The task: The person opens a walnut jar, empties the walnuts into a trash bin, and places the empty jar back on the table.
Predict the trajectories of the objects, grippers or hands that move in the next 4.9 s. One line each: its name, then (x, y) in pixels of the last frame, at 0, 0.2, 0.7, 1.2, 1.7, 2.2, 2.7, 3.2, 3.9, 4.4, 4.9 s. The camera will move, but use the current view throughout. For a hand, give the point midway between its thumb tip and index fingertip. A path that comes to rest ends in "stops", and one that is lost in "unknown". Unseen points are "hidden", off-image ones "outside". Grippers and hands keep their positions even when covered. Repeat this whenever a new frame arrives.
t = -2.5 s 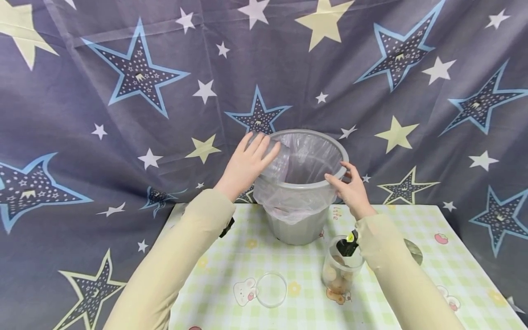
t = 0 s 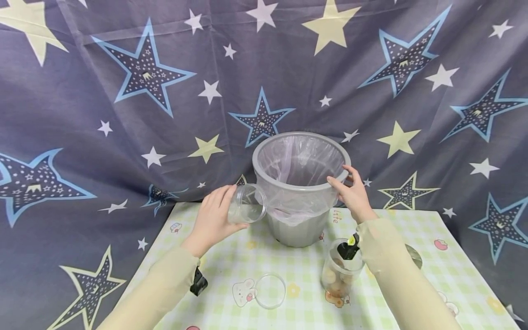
short clear plastic jar: (247, 204) (243, 209) (237, 224) (239, 236) (240, 243) (239, 243) (235, 239) (235, 239) (230, 241) stops
left hand: (237, 205) (233, 210) (228, 224) (231, 235) (232, 243) (231, 241) (229, 237) (228, 237) (224, 242) (223, 245) (220, 244)

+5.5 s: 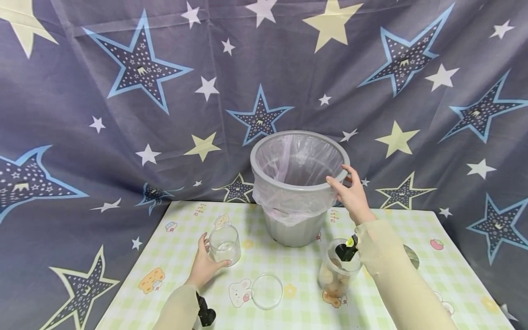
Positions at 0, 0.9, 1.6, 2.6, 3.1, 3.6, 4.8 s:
left hand: (212, 245) (209, 239) (247, 237) (301, 251) (319, 258) (327, 262) (331, 261)
right hand: (329, 170) (329, 170) (329, 170) (329, 170) (328, 170) (342, 174) (364, 226)

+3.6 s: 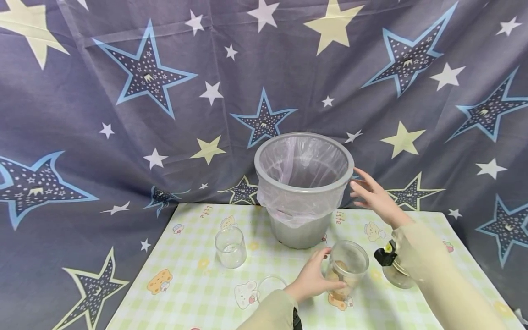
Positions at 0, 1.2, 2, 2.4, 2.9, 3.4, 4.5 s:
clear jar of walnuts: (346, 272) (346, 271) (335, 263) (318, 257) (303, 259) (295, 263) (297, 264)
clear round plastic lid: (350, 258) (351, 259) (341, 258) (324, 252) (309, 253) (301, 257) (307, 262)
left hand: (332, 263) (336, 263) (327, 261) (311, 255) (296, 257) (287, 261) (289, 261)
right hand: (346, 175) (369, 228) (359, 238) (357, 237) (348, 234) (324, 238) (294, 258)

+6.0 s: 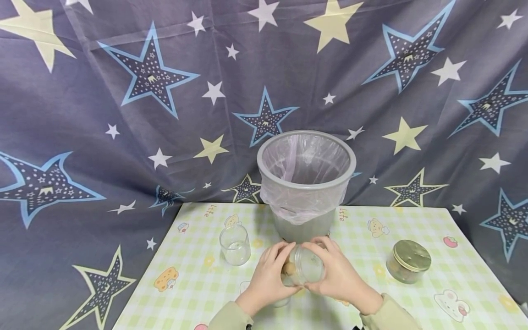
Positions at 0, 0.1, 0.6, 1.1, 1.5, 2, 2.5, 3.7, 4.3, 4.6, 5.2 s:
right hand: (296, 264) (296, 265) (295, 267) (298, 280) (295, 262) (295, 259) (298, 270) (298, 265) (298, 253) (298, 255) (297, 261)

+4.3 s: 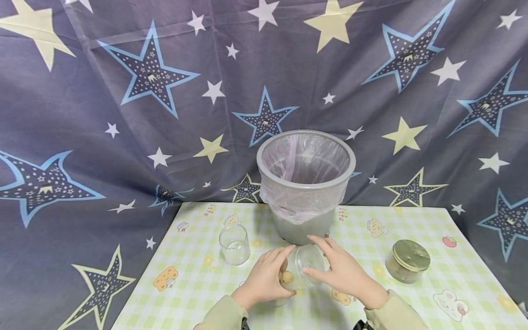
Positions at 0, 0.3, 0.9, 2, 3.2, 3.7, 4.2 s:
clear jar of walnuts: (296, 270) (297, 269) (296, 270) (296, 270) (287, 263) (272, 252) (261, 248)
clear round plastic lid: (311, 264) (312, 264) (312, 264) (313, 268) (327, 264) (326, 268) (320, 281)
left hand: (289, 268) (291, 268) (290, 268) (289, 268) (278, 262) (263, 252) (253, 249)
right hand: (298, 252) (298, 254) (296, 260) (301, 269) (307, 263) (314, 266) (308, 272)

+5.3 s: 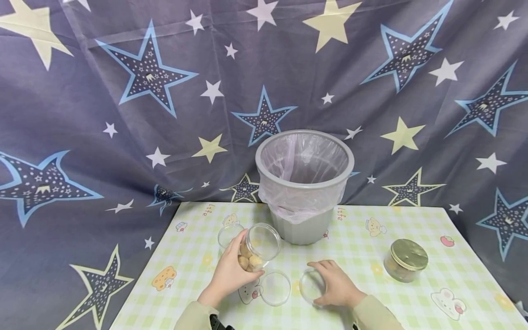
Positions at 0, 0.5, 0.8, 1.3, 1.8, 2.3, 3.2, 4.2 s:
right hand: (303, 281) (301, 284) (300, 286) (300, 287) (300, 283) (307, 262) (338, 197) (331, 169)

